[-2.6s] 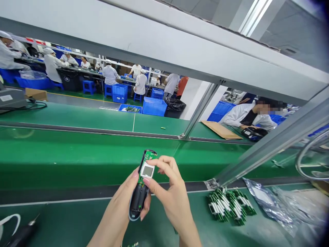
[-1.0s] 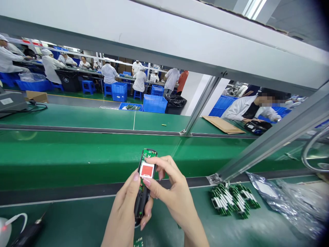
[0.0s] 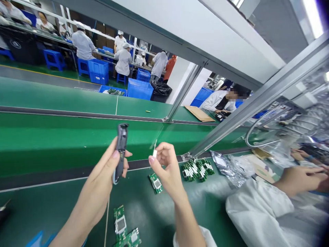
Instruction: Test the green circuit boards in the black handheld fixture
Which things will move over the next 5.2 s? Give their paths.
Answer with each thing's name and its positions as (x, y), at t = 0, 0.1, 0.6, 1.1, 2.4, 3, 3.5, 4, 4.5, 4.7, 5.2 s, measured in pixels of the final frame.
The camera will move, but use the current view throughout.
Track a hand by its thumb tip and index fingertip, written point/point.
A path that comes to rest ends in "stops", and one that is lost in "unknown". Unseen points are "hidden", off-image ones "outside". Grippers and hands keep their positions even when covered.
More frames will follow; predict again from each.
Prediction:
black handheld test fixture: (120, 152) (109, 149) (95, 144) (102, 149) (117, 151) (116, 151) (119, 158) (125, 160) (123, 165) stops
green circuit board with display: (155, 152) (155, 167) (155, 182) (150, 181) (150, 181) (150, 181) (150, 181) (150, 181) hidden hidden hidden
green circuit board with display: (120, 222) (120, 222) (120, 222) (114, 218) (133, 147) (135, 147) (133, 148) (136, 141) (130, 145) stops
left hand: (120, 150)/(120, 138) (110, 146)/(109, 133) (94, 142)/(98, 129) (96, 142)/(112, 143) (132, 153)/(126, 149) (132, 153)/(123, 146) (132, 155)/(131, 151) (121, 147)/(135, 150) (122, 149)/(133, 170) (122, 148)/(134, 165) (123, 149)/(131, 170)
right hand: (149, 158)/(154, 152) (152, 173)/(155, 168) (156, 185)/(157, 177) (115, 236)/(111, 212) (138, 146)/(130, 142) (141, 144)/(132, 141) (140, 150)/(142, 143) (137, 149)/(139, 137) (132, 153)/(130, 144) stops

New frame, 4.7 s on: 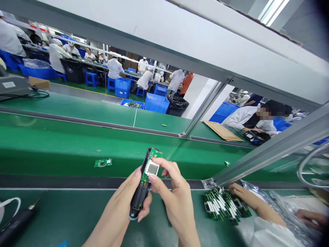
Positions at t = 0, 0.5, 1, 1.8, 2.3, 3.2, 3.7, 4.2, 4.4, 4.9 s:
black handheld test fixture: (141, 187) (141, 186) (142, 186) (143, 187) (147, 169) (123, 165) (125, 169) (140, 182) (142, 188) (141, 187)
green circuit board with display: (152, 167) (151, 167) (152, 167) (151, 167) (154, 166) (172, 214) (172, 214) (172, 214) hidden hidden
green circuit board with display: (103, 163) (103, 163) (103, 163) (103, 163) (103, 163) (103, 163) (168, 174) (165, 170) (156, 171) (155, 171)
left hand: (142, 167)/(152, 190) (143, 168)/(149, 195) (144, 169)/(152, 173) (142, 169)/(151, 183) (146, 172)/(148, 163) (123, 161)/(126, 149) (128, 162)/(131, 157) (140, 169)/(152, 187) (142, 170)/(153, 192) (143, 171)/(149, 188)
right hand: (151, 175)/(150, 163) (151, 174)/(150, 163) (153, 174)/(150, 162) (149, 176)/(150, 161) (152, 172)/(153, 163) (166, 175)/(165, 166) (163, 173)/(163, 169) (159, 174)/(164, 164) (151, 178)/(154, 166) (153, 177)/(154, 166)

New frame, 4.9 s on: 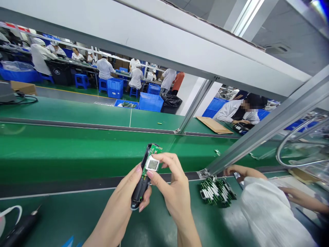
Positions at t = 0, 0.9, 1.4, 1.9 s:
left hand: (143, 165)/(149, 180) (143, 167)/(151, 171) (142, 166)/(151, 169) (142, 166)/(152, 167)

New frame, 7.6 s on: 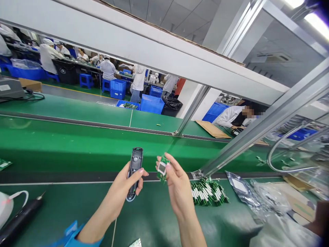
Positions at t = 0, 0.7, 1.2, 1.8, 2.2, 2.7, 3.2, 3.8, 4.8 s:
black handheld test fixture: (135, 174) (118, 166) (132, 177) (132, 179) (134, 182) (133, 182) (132, 182) (132, 183) (110, 165)
green circuit board with display: (163, 168) (137, 176) (140, 164) (139, 164) (139, 165) (139, 166) (137, 165) (138, 166) (157, 191)
left hand: (145, 167)/(144, 171) (133, 163)/(126, 160) (131, 162)/(140, 172) (134, 163)/(141, 162) (132, 166)/(141, 165) (132, 165)/(142, 168) (132, 166)/(139, 163) (133, 166)/(141, 166) (109, 159)/(110, 150)
right hand: (166, 165)/(164, 157) (139, 180)/(136, 170) (139, 171)/(140, 161) (139, 170)/(139, 161) (138, 172)/(139, 160) (137, 172)/(138, 161) (137, 173)/(136, 163) (138, 173)/(137, 165) (153, 193)/(157, 193)

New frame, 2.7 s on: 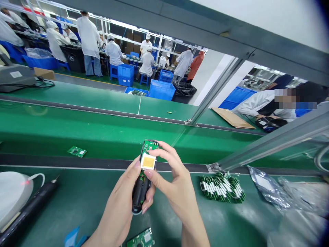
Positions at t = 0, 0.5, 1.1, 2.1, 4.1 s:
black handheld test fixture: (142, 180) (141, 179) (141, 180) (115, 157) hidden
green circuit board with display: (149, 161) (146, 160) (148, 161) (169, 184) hidden
green circuit board with display: (77, 151) (77, 151) (77, 151) hidden (164, 155)
left hand: (141, 160)/(152, 162) (140, 160)/(149, 156) (142, 162)/(152, 159) (114, 150)/(116, 140) unknown
right hand: (147, 169)/(148, 155) (146, 169)/(145, 157) (147, 170)/(146, 159) (164, 185)/(168, 185) (160, 166)/(166, 150)

